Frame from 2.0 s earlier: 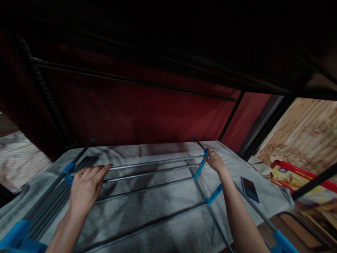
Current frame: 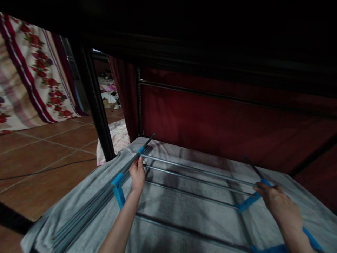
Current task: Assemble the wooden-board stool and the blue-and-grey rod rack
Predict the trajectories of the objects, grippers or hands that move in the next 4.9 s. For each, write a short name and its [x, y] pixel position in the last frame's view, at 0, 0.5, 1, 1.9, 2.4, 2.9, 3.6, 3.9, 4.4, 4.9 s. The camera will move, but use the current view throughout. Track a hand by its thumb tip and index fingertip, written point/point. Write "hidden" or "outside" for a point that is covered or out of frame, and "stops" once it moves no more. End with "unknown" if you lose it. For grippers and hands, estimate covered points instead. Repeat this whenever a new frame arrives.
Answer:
blue-and-grey rod rack: [185, 193] [188, 191] [192, 189] [193, 190] [190, 191] [187, 189] stops
left hand: [142, 158]/[142, 155] [143, 155]/[142, 154] [145, 152]/[143, 150] [145, 154]/[144, 149] [172, 182]/[174, 178] [179, 187]/[181, 187] [181, 189]/[181, 188] [181, 189]/[181, 189] [181, 189]/[182, 189] [182, 193]/[184, 189]
right hand: [256, 188]/[257, 183] [261, 187]/[267, 179] [271, 191]/[265, 184] [273, 188]/[267, 183] [247, 218]/[247, 210] [242, 213]/[239, 207] [243, 214]/[240, 207] stops

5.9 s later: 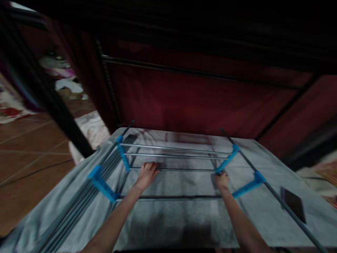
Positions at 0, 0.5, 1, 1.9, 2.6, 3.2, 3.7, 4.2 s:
blue-and-grey rod rack: [172, 169] [181, 167] [179, 168] [179, 168] [179, 167] [176, 167] stops
left hand: [159, 171]/[159, 168] [199, 155]/[200, 149] [200, 150]/[200, 148] [199, 150]/[199, 149] [193, 172]/[202, 170] [177, 168]/[179, 167] stops
right hand: [219, 177]/[220, 172] [252, 150]/[249, 144] [236, 151]/[234, 152] [234, 151]/[232, 151] [240, 153]/[237, 144] [219, 178]/[221, 169] stops

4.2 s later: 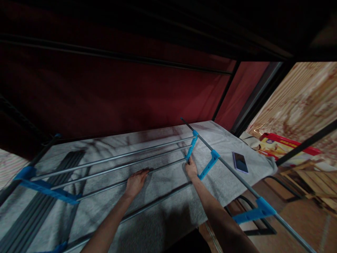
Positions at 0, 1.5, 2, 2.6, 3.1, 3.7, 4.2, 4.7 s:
blue-and-grey rod rack: [144, 174] hidden [142, 177] [136, 182] [134, 185] stops

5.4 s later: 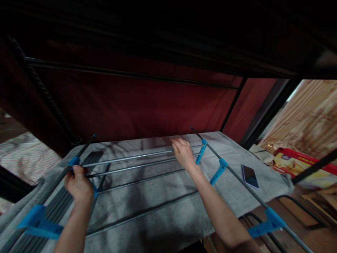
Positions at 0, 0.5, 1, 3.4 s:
right hand: [176, 144]/[171, 140] [202, 136]/[200, 141] [202, 139]/[199, 144] [201, 144]/[201, 145]

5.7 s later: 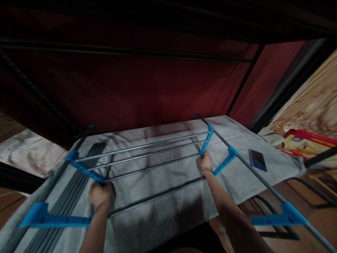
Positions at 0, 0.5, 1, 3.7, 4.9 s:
left hand: [108, 181]/[104, 184] [110, 186]/[94, 188] unknown

